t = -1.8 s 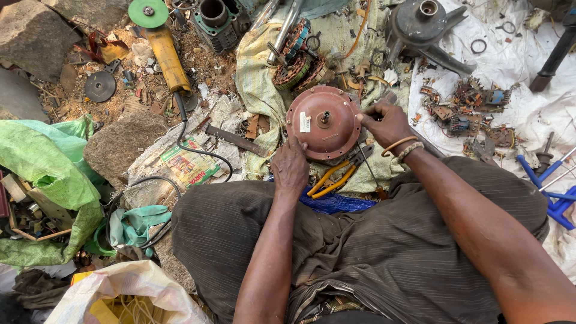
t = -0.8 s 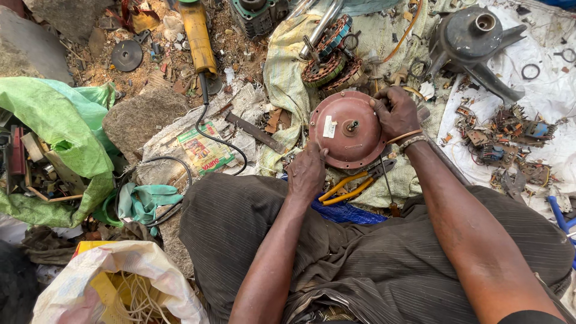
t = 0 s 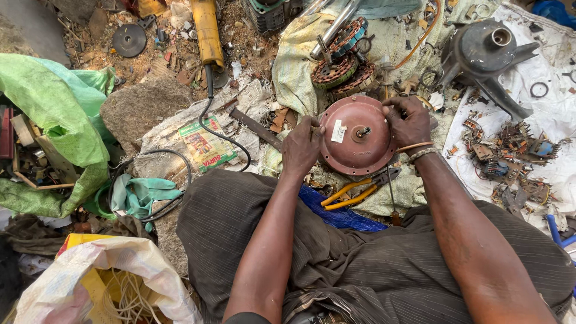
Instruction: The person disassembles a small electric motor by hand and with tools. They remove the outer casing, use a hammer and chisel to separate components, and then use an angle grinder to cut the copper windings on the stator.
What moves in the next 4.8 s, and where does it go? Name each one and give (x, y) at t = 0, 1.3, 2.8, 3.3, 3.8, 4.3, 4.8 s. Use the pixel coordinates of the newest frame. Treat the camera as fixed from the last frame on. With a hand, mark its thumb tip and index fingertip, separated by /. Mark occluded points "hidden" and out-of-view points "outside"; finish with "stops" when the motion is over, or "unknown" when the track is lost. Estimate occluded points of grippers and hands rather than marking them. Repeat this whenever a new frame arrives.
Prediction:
maroon motor cover with white label: (358, 135) (356, 137) (357, 137) (357, 136) (358, 136) (361, 138) (361, 155)
left hand: (323, 126)/(317, 127) (321, 133)/(320, 125) (321, 132)/(319, 125) (322, 132)/(323, 125) (324, 132)/(324, 125) (328, 127)/(327, 122) (345, 121)/(348, 115)
right hand: (384, 110)/(386, 104) (382, 110)/(380, 104) (381, 110)/(382, 105) (380, 109)/(380, 105) (397, 97)/(394, 99) (364, 100)/(370, 99) (387, 135)/(390, 132)

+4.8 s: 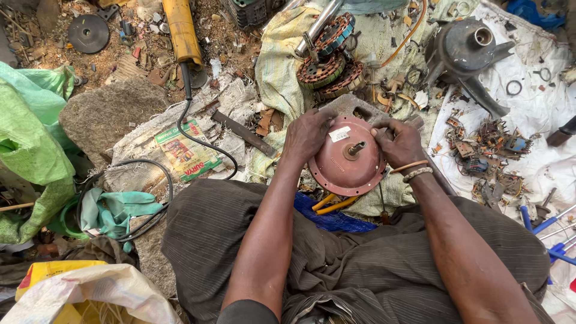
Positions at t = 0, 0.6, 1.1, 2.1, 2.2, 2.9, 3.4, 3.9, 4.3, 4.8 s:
left hand: (333, 121)/(335, 115) (330, 125)/(335, 118) (329, 123)/(333, 120) (336, 120)/(335, 116) (335, 124)/(328, 122) (332, 125)/(324, 124) (301, 131)/(304, 141) (308, 129)/(302, 153) (315, 123)/(308, 139) (316, 130)/(306, 152)
right hand: (373, 134)/(376, 130) (379, 142)/(375, 133) (376, 143)/(372, 127) (379, 141)/(376, 128) (376, 142)/(372, 127) (377, 143)/(377, 124) (374, 135)/(369, 126) (380, 140)/(388, 144) (389, 156)/(392, 152) (383, 162)/(394, 148)

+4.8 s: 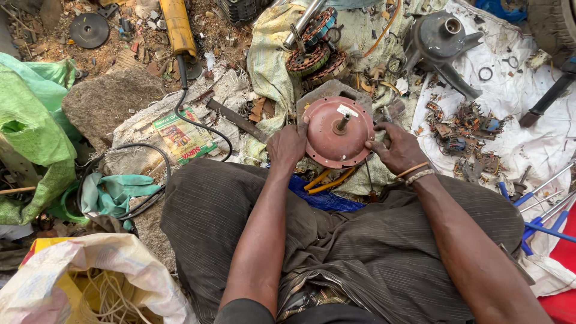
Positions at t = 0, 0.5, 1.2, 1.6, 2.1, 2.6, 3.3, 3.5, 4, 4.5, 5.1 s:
left hand: (306, 116)/(297, 140) (306, 122)/(297, 145) (305, 122)/(297, 147) (305, 121)/(298, 146) (306, 121)/(297, 144) (305, 121)/(298, 145) (306, 121)/(298, 146) (306, 122)/(298, 146) (306, 121)/(298, 144) (306, 121)/(298, 145) (316, 133)/(330, 149)
right hand: (370, 146)/(380, 133) (370, 141)/(368, 133) (372, 143)/(369, 131) (369, 140)/(372, 135) (369, 141)/(371, 137) (367, 141)/(368, 133) (371, 140)/(371, 136) (370, 139)/(378, 137) (370, 138)/(373, 137) (366, 137)/(371, 137) (393, 113)/(363, 126)

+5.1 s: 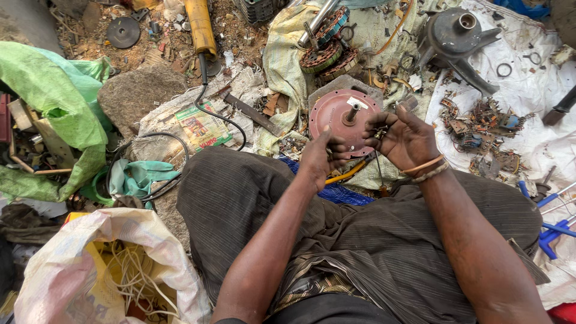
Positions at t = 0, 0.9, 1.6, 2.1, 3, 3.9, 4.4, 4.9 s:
maroon motor cover with white label: (345, 121) (345, 121) (345, 125) (386, 97) hidden hidden hidden (354, 117)
maroon motor half with copper stator and shaft: hidden hidden hidden (384, 74) (374, 130) (359, 133) (370, 96) (444, 104)
left hand: (327, 127)/(341, 143) (136, 273)/(127, 283) (318, 119)/(307, 134) (337, 122)/(331, 108) (335, 131)/(332, 124) (331, 129)/(320, 118) (312, 102)/(323, 91) (296, 131)/(299, 124)
right hand: (403, 107)/(374, 119) (393, 112)/(394, 108) (373, 125)/(381, 125) (460, 96)/(431, 89) (410, 119)/(406, 106) (387, 122)/(387, 114) (407, 89)/(407, 76) (445, 102)/(456, 100)

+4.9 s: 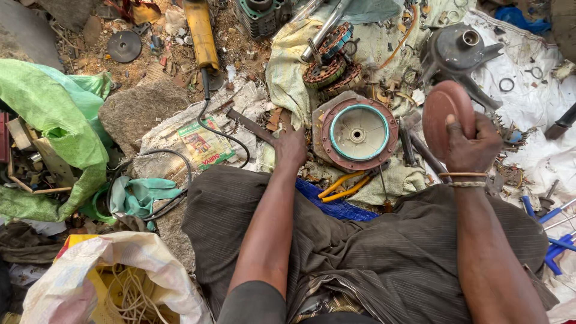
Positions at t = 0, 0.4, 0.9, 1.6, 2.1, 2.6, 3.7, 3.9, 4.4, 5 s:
maroon motor cover with white label: (356, 134) (356, 134) (356, 134) (357, 134) (358, 133) (362, 131) (338, 149) (344, 149) (349, 141) (346, 137)
maroon motor half with copper stator and shaft: (449, 121) (425, 137) (430, 131) (447, 119) (420, 131) stops
teal metal rotor ring: (359, 132) (359, 132) (359, 132) (357, 131) (359, 127) hidden (340, 148) (343, 150) (347, 137) (343, 137)
left hand: (298, 143)/(301, 136) (303, 137)/(307, 140) (108, 165)/(60, 155) (335, 154)/(332, 141) (341, 154)/(338, 129) (266, 110)/(269, 108) (285, 119)/(286, 122) (290, 102)/(290, 100) (336, 174)/(336, 166) (335, 159)/(335, 151)
right hand: (449, 118)/(460, 115) (407, 138)/(419, 131) (412, 134)/(421, 126) (465, 118)/(473, 115) (367, 159)/(362, 141) (383, 114)/(388, 110) (322, 172)/(339, 159) (325, 176)/(340, 170) (341, 159)/(342, 145) (365, 131)/(344, 138)

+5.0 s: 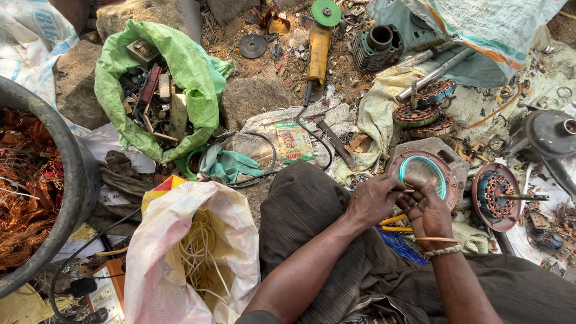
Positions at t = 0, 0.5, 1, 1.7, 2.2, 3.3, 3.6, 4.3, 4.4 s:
left hand: (401, 194)/(402, 188) (406, 204)/(406, 196) (217, 81)/(207, 85) (163, 204)/(145, 199) (171, 205)/(153, 200) (176, 208)/(158, 202) (172, 195)/(152, 190) (203, 171)/(194, 168) (217, 163)/(209, 160)
right hand: (436, 180)/(410, 179) (418, 190)/(407, 189) (420, 173)/(416, 168) (275, 27)/(279, 28) outside (200, 60)/(206, 63) outside (415, 234)/(418, 234) (420, 203)/(427, 204)

